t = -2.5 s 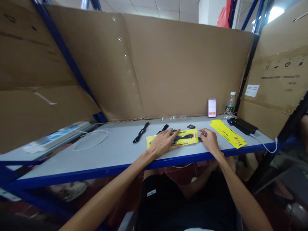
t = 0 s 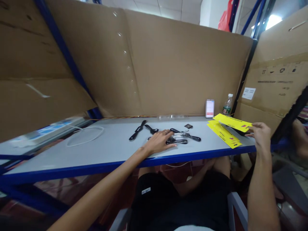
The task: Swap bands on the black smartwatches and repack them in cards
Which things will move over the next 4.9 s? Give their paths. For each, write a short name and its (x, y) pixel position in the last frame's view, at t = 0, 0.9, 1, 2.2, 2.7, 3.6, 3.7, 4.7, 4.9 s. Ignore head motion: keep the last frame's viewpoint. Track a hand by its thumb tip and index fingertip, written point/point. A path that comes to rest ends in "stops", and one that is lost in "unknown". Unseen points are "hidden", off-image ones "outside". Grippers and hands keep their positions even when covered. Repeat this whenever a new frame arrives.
clear plastic blister: (175, 137) (132, 114) (116, 119) (177, 114) (171, 116) stops
black two-handled tool: (169, 141) (169, 140) (169, 140) (169, 140) (169, 140) (174, 141) (173, 141) (176, 137) (180, 134)
left hand: (177, 145)/(174, 136) (135, 122)/(126, 116) (120, 122)/(109, 119) (177, 117)/(176, 109) (168, 145)/(170, 138) (170, 144)/(172, 138) (169, 143)/(170, 137) (169, 142)/(170, 142) (176, 141)/(176, 141)

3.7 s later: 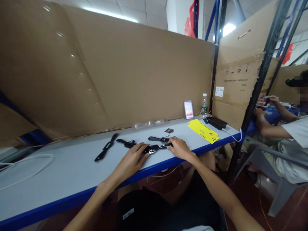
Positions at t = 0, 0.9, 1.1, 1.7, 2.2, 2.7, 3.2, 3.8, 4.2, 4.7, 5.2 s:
black two-handled tool: (152, 150) (153, 144) (156, 141) (163, 139) (163, 139) (162, 137) (163, 139) (160, 137) stops
left hand: (148, 152)/(150, 145) (148, 151)/(149, 150) (156, 148)/(156, 148) (165, 145)/(164, 145) (164, 147)/(163, 147) (162, 143)/(161, 147) stops
right hand: (168, 147)/(168, 144) (165, 140)/(167, 146) (158, 144)/(165, 150) (165, 141)/(168, 144) (165, 142)/(168, 146) (166, 139)/(168, 144) (165, 143)/(169, 142) (166, 140)/(166, 137) (171, 140)/(167, 134) (171, 139)/(167, 136) (169, 141)/(163, 141)

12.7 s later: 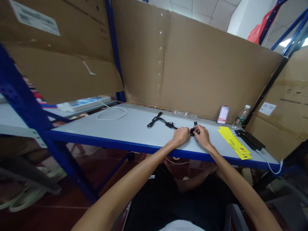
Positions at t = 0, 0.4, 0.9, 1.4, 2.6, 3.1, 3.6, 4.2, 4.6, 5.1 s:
black two-handled tool: (192, 132) (192, 131) (193, 131) (192, 130) (145, 117) (147, 119) stops
black two-handled tool: (195, 124) (195, 124) (195, 124) (195, 124) (195, 124) (195, 124) (195, 124) (195, 124) (198, 131) (197, 132)
left hand: (190, 130)/(188, 133) (189, 130)/(188, 133) (189, 130)/(188, 133) (189, 129)/(187, 133) (143, 118)/(140, 120) (156, 116)/(156, 116) (170, 124)/(165, 123) (168, 129)/(164, 128) (169, 128)/(165, 128) (178, 132)/(177, 128)
right hand: (195, 131)/(193, 129) (197, 133)/(194, 129) (196, 132)/(194, 130) (196, 132)/(195, 130) (197, 134)/(195, 131) (200, 130)/(198, 131) (200, 131)/(197, 131) (199, 134)/(200, 134) (198, 129)/(196, 128) (205, 133)/(204, 133)

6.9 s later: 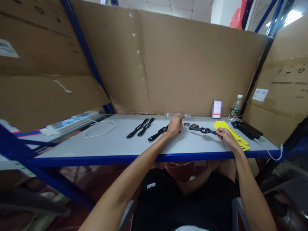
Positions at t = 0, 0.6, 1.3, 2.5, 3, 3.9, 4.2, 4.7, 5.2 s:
black two-handled tool: (205, 130) (196, 134) (191, 133) (190, 134) (191, 134) (188, 130) stops
left hand: (183, 120)/(187, 118) (187, 134)/(187, 135) (189, 136)/(186, 136) (189, 136)/(185, 137) (189, 136)/(185, 137) (187, 133)/(183, 135) stops
right hand: (215, 130)/(217, 134) (207, 134)/(205, 136) (195, 135)/(197, 139) (192, 134)/(195, 133) (195, 129)/(191, 130) (191, 131)/(191, 129) (196, 128)/(192, 131) (196, 130)/(192, 134) (195, 128)/(192, 129)

